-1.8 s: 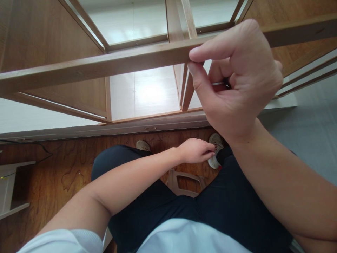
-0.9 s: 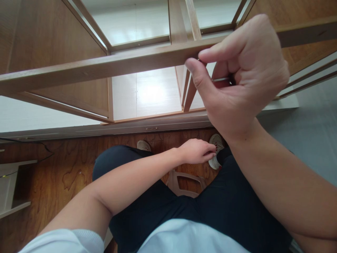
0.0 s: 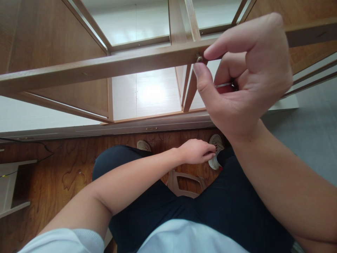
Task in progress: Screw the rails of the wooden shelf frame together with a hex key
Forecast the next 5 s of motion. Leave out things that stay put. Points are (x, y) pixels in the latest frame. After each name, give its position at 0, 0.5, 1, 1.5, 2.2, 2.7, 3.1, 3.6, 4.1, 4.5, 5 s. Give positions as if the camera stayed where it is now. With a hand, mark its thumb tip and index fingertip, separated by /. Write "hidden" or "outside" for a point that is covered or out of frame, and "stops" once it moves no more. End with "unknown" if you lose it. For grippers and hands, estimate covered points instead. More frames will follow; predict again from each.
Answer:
right hand: (211, 61)/(198, 66) (205, 60)/(197, 72) (202, 61)/(199, 68) (210, 62)/(195, 69) (203, 66)/(199, 69) (207, 62)/(199, 62) (204, 61)/(201, 66) (199, 64)/(203, 65) (203, 61)/(202, 67) (200, 60)/(204, 73) (193, 57)/(204, 74)

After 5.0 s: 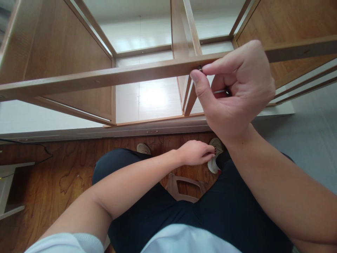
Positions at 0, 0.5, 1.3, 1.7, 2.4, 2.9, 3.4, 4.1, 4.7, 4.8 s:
silver L-shaped hex key: (221, 91) (225, 86) (198, 89) (195, 95) stops
left hand: (213, 157)/(213, 158) (212, 148)/(214, 148) (195, 101)/(202, 116) (196, 86)/(198, 104) (195, 73)/(200, 93) (197, 71)/(199, 94) (195, 71)/(199, 95) (200, 72)/(202, 93) (195, 71)/(202, 89) (196, 70)/(203, 89)
right hand: (193, 70)/(203, 84) (202, 79)/(208, 67) (198, 113)/(180, 113) (191, 120)/(178, 119) (197, 110)/(205, 109) (200, 108)/(196, 113) (198, 102)/(190, 120) (199, 109)/(204, 121) (195, 108)/(200, 114) (198, 105)/(200, 114)

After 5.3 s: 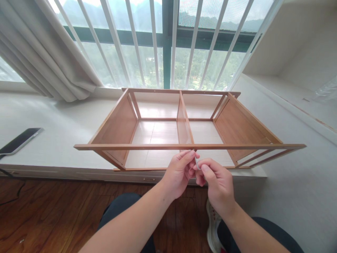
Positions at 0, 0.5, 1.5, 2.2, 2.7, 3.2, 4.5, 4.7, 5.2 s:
right hand: (203, 165)/(195, 171) (201, 165)/(197, 173) (195, 170)/(199, 173) (203, 166)/(195, 172) (202, 165)/(198, 176) (196, 172)/(200, 174) (201, 164)/(195, 170) (202, 164)/(196, 170) (197, 169)/(198, 173)

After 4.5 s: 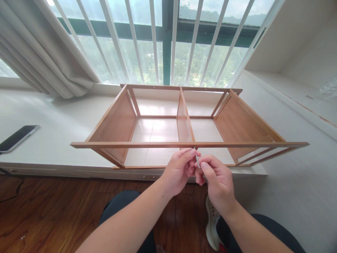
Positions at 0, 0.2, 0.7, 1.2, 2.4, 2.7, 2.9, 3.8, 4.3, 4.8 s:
right hand: (202, 162)/(196, 168) (203, 162)/(197, 168) (198, 168)/(199, 171) (201, 165)/(196, 168) (202, 167)/(202, 173) (200, 169)/(202, 173) (201, 167)/(202, 174) (197, 168)/(198, 172) (196, 164)/(197, 169) (197, 163)/(197, 171)

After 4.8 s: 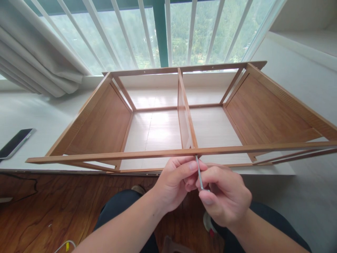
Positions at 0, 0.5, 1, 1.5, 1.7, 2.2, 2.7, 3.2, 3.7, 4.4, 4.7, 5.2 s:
right hand: (201, 193)/(201, 195) (205, 191)/(200, 194) (209, 188)/(200, 194) (209, 188)/(199, 194) (210, 187)/(199, 194) (210, 185)/(199, 194) (210, 184)/(199, 194) (209, 184)/(202, 197) (208, 185)/(206, 197) (211, 186)/(205, 196) (208, 199)/(206, 200) (188, 197)/(207, 198)

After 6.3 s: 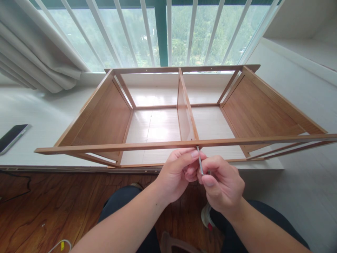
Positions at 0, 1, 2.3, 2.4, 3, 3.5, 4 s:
right hand: (203, 178)/(203, 179) (209, 176)/(202, 180) (210, 174)/(200, 180) stops

